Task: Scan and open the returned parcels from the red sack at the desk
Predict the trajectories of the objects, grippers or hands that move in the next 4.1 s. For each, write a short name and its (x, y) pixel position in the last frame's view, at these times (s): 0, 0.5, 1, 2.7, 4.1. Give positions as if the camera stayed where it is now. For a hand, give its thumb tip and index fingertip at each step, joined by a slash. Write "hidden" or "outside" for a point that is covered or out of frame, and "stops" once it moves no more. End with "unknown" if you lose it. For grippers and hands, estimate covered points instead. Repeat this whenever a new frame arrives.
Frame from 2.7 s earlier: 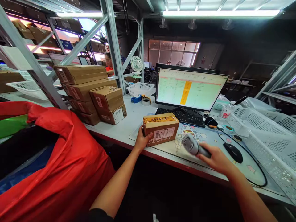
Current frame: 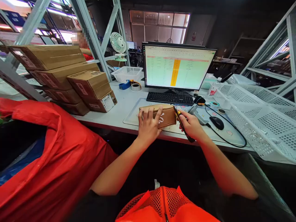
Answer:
brown cardboard box with yellow tape: (160, 117) (154, 109) (159, 119) hidden (161, 115)
black and yellow utility knife: (184, 126) (196, 135) (188, 120) (200, 116) (188, 127)
left hand: (160, 127)/(163, 107) (153, 121)/(139, 101) (151, 127)/(149, 117) unknown
right hand: (179, 115)/(176, 110) (190, 127)/(187, 124) (178, 109)/(180, 113) (195, 117)/(196, 117) (166, 99)/(169, 105)

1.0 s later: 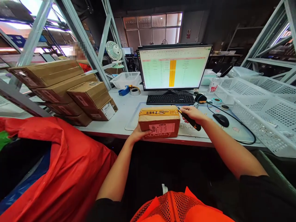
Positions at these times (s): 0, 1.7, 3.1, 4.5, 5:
black and yellow utility knife: (190, 120) (202, 114) (191, 127) stops
right hand: (178, 109)/(181, 114) (197, 117)/(198, 116) (165, 100)/(168, 106) unknown

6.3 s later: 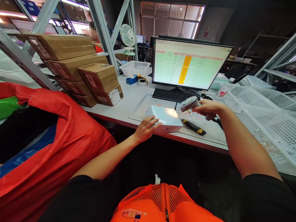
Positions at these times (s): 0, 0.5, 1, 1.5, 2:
grey barcode scanner: (191, 104) (197, 111) (202, 116) stops
white and light blue product box: (165, 119) (153, 109) stops
left hand: (153, 127)/(162, 124) (148, 110)/(136, 100) (150, 112)/(143, 105) stops

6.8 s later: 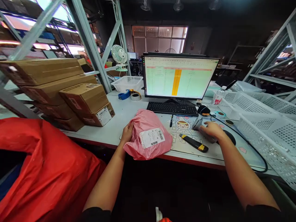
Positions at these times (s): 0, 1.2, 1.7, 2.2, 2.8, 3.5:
grey barcode scanner: (202, 125) (202, 132) stops
black and yellow utility knife: (194, 143) (189, 140) (197, 145) (197, 145) (177, 130) (191, 134)
pink plastic mailer bag: (148, 135) (134, 122) (152, 138) (156, 140) (156, 140) (163, 150)
left hand: (134, 121)/(136, 125) (123, 115)/(122, 116) (157, 158)/(165, 145) (152, 141)/(153, 135) (145, 129)/(148, 130) (153, 132)/(151, 131)
right hand: (200, 125)/(202, 123) (189, 142)/(189, 137) (183, 116)/(184, 114) (183, 130)/(184, 125) (172, 134)/(170, 129) (188, 133)/(188, 130)

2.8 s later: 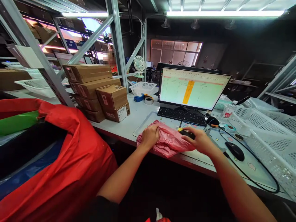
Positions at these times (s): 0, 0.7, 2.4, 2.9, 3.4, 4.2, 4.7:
black and yellow utility knife: (187, 133) (198, 140) (204, 148) stops
pink plastic mailer bag: (166, 140) (171, 150) (176, 184) hidden hidden hidden hidden
white plastic pouch with yellow garment: hidden hidden hidden hidden (170, 136) (162, 134) (165, 142)
left hand: (157, 129)/(159, 130) (164, 132)/(162, 132) unknown
right hand: (182, 136)/(180, 131) (196, 139)/(196, 137) (187, 178)/(192, 157) unknown

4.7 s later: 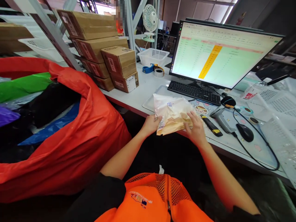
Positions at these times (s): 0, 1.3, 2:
grey barcode scanner: (222, 120) hidden (217, 111)
white plastic pouch with yellow garment: (173, 115) (176, 116) (169, 120)
left hand: (163, 116)/(160, 122) (172, 129)/(171, 124) (166, 127)/(163, 127)

